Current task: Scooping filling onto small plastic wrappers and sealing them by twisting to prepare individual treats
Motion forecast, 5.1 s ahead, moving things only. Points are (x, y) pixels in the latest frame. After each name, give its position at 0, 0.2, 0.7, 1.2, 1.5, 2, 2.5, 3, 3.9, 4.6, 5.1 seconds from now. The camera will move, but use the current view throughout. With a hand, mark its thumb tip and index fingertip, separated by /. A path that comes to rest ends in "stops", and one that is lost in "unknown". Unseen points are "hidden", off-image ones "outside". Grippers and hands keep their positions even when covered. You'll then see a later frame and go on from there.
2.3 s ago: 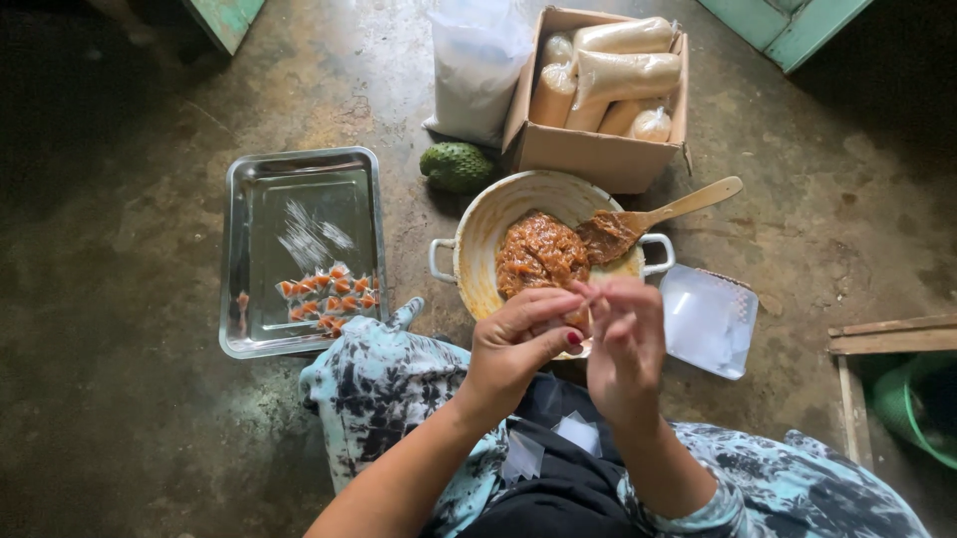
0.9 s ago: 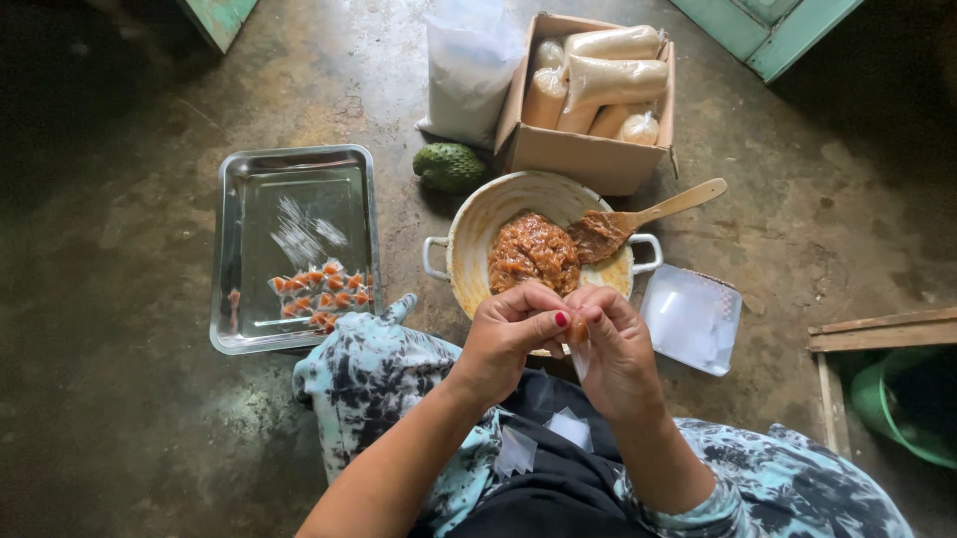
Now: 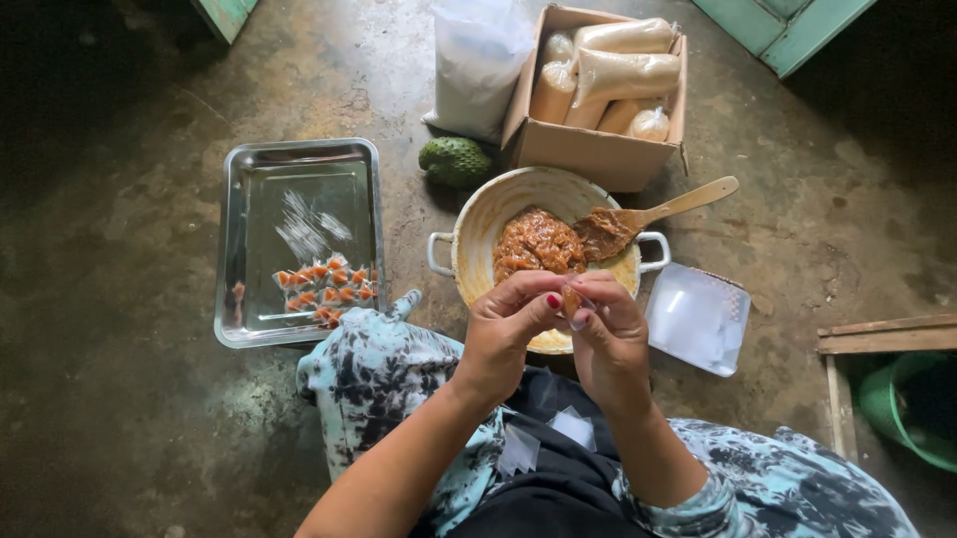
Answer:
small clear plastic wrapper with orange filling: (571, 302) (571, 302) (577, 306) (580, 308) (576, 312) (584, 309) (583, 307) (571, 310) (578, 303) (550, 287) (548, 293)
left hand: (557, 290)/(562, 278) (557, 298)/(558, 283) (566, 312)/(564, 290) (572, 318)/(573, 301) (566, 304)/(557, 269) (578, 318)/(577, 301) (576, 316)/(578, 300) (556, 297)/(545, 275) (569, 307)/(569, 296) (531, 280)/(542, 258) (538, 281)/(543, 267)
right hand: (582, 313)/(577, 284) (581, 311)/(576, 285) (588, 317)/(584, 294) (594, 316)/(588, 301) (599, 300)/(581, 292) (598, 312)/(592, 306) (596, 308)/(589, 306) (591, 299)/(571, 292) (590, 307)/(582, 304) (574, 292)/(573, 261) (568, 280)/(565, 281)

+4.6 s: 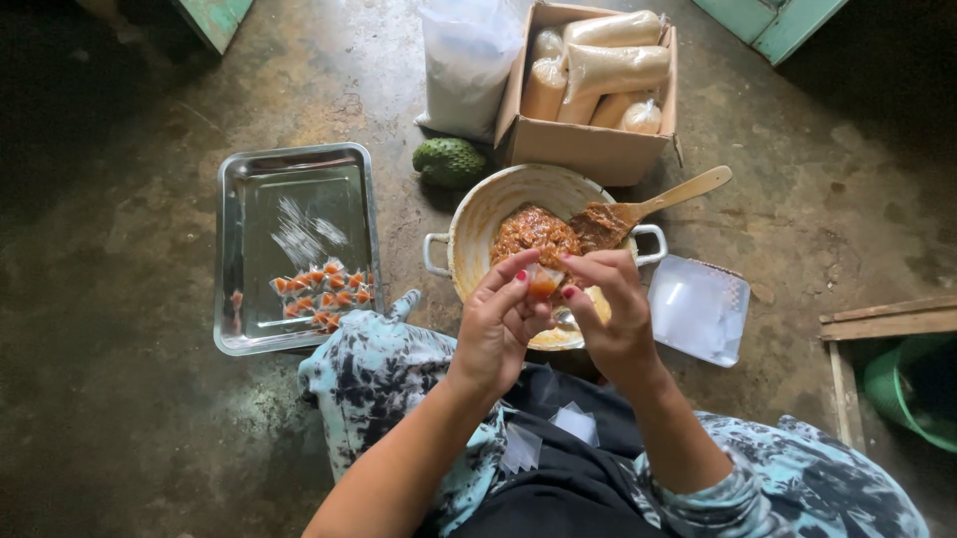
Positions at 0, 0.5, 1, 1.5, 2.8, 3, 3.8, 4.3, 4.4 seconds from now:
small clear plastic wrapper with orange filling: (544, 282) (542, 289) (562, 291) (563, 290) (292, 273) stops
small metal spoon: (565, 318) (565, 318) (565, 318) (565, 318) (565, 318) (565, 318) (565, 318) (597, 332) (591, 333)
left hand: (524, 276)/(534, 254) (531, 277)/(536, 262) (552, 293)/(552, 280) (552, 296)/(553, 287) (395, 317)/(396, 274) (581, 369)/(585, 350) (553, 398)/(554, 385) (564, 370)/(571, 365) (549, 351)/(554, 346)
right hand: (566, 286)/(563, 255) (559, 274)/(557, 275) (577, 290)/(567, 287) (575, 293)/(566, 292) (560, 420)/(562, 394) (557, 428)/(561, 410) (569, 422)/(576, 420) (601, 358)/(609, 354) (606, 361)/(620, 343)

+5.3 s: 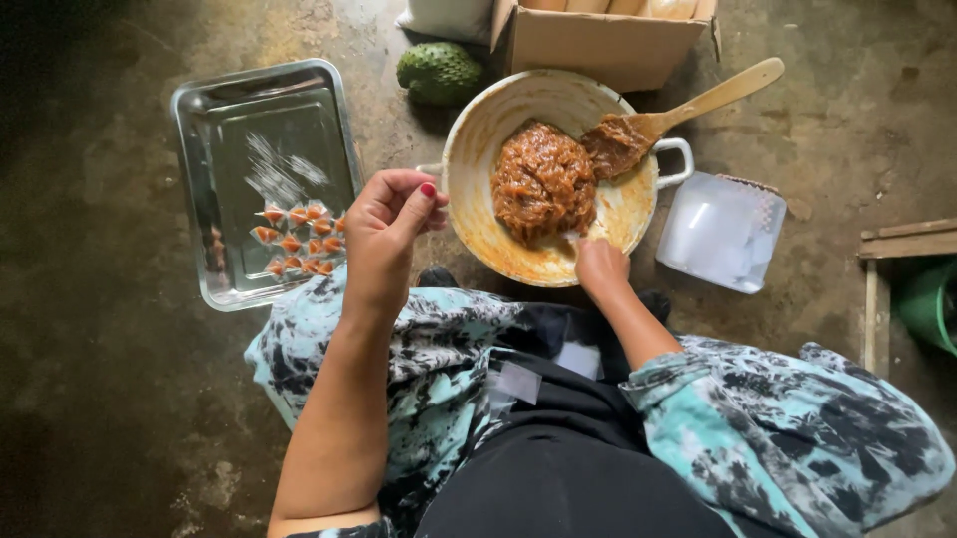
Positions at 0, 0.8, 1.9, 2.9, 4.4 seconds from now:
small clear plastic wrapper: (435, 182) (467, 183) (474, 184) (482, 175) (477, 175)
left hand: (428, 185)/(427, 179) (462, 185)/(461, 179) (461, 184)/(462, 179) (462, 190)/(455, 152) (461, 199)/(471, 166)
right hand: (580, 248)/(581, 255) (592, 256)/(578, 252) (600, 250)/(587, 251) (592, 255)/(576, 255) (576, 262)/(568, 255)

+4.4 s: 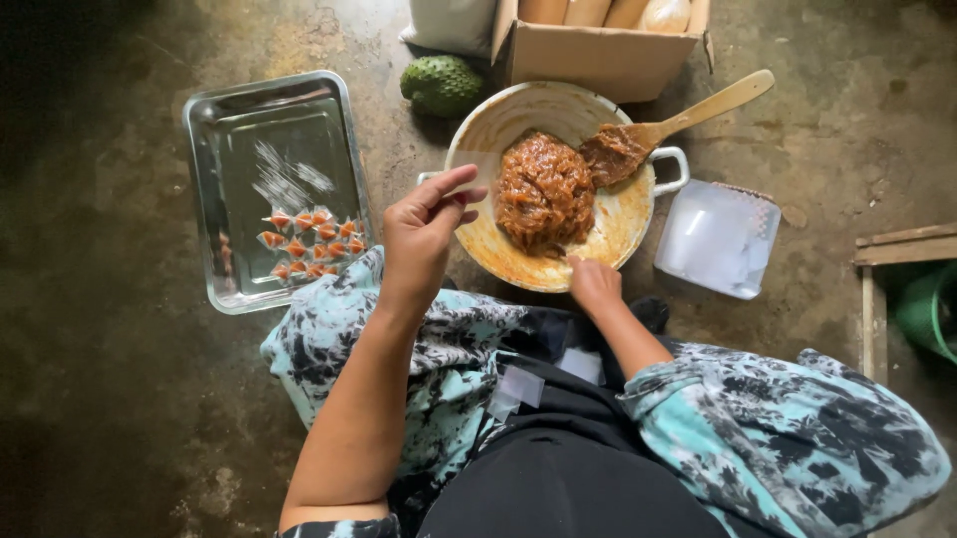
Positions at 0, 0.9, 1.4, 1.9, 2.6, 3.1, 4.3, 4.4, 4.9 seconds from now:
small clear plastic wrapper: (477, 176) (507, 196) (526, 187) (529, 197) (529, 201) (530, 204) (533, 205) (526, 203) (537, 203)
small metal spoon: (564, 256) (589, 192) (549, 206) (562, 226) (572, 224) (589, 212) (613, 182) (613, 189) (583, 264)
left hand: (461, 199)/(472, 167) (499, 210)/(498, 161) (522, 218)/(507, 161) (521, 218)/(508, 167) (513, 223)/(496, 172) (516, 226)/(498, 171) (516, 226)/(500, 168) (509, 224)/(493, 167) (513, 211)/(509, 180)
right hand: (574, 266)/(566, 260) (618, 231)/(604, 201) (576, 249)/(566, 216) (576, 259)/(570, 236) (583, 253)/(579, 230) (615, 237)/(607, 214) (657, 222)/(639, 194) (652, 234)/(638, 206) (574, 242)/(572, 233)

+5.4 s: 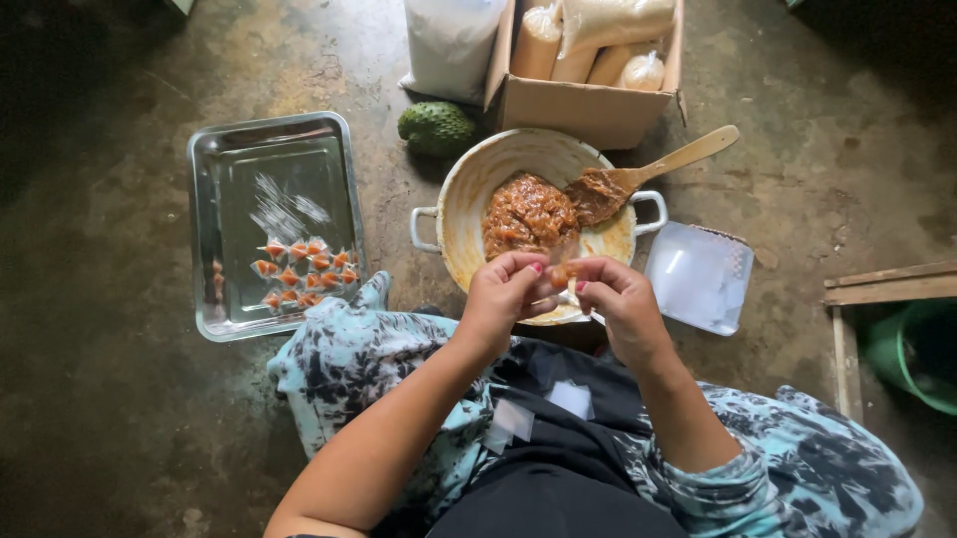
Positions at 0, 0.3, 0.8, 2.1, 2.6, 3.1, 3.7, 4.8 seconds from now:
small clear plastic wrapper: (559, 275) (565, 288) (581, 282) (605, 312) (600, 295) (577, 308) (580, 302) (561, 269)
left hand: (539, 266)/(545, 258) (545, 276)/(553, 270) (578, 299)/(581, 260) (590, 327)/(597, 293) (581, 306)/(579, 264) (563, 289)/(576, 282) (565, 285)/(570, 282) (549, 267)/(556, 252)
right hand: (576, 286)/(571, 268) (586, 297)/(567, 269) (605, 294)/(596, 258) (623, 307)/(578, 250) (617, 313)/(617, 270) (599, 299)/(592, 312) (603, 275)/(593, 288) (577, 279)/(573, 251)

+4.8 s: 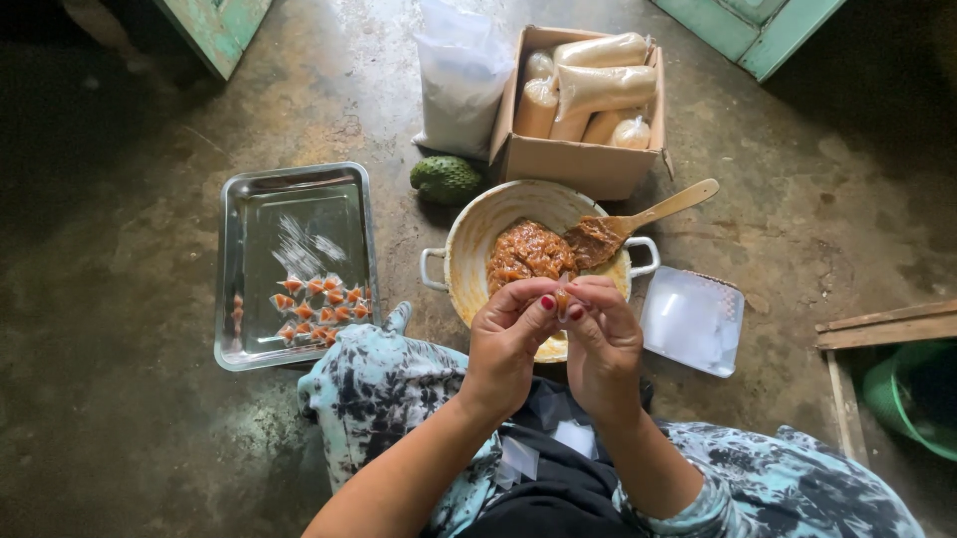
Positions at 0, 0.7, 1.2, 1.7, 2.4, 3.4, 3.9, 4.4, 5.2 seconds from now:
small clear plastic wrapper: (562, 299) (580, 306) (574, 308) (582, 308) (575, 306) (575, 301) (550, 279) (547, 290) (559, 300)
left hand: (551, 296)/(557, 283) (570, 308)/(571, 296) (559, 299)/(549, 264) (574, 313)/(574, 298) (561, 298)/(566, 279) (571, 303)/(569, 296) (536, 284)/(541, 278) (528, 284)/(528, 271) (548, 295)/(554, 289)
right hand: (577, 307)/(573, 283) (592, 310)/(582, 295) (592, 302)/(571, 291) (595, 311)/(585, 306) (602, 295)/(574, 277) (583, 302)/(574, 300) (561, 296)/(564, 272) (557, 294)/(557, 297) (592, 292)/(568, 280)

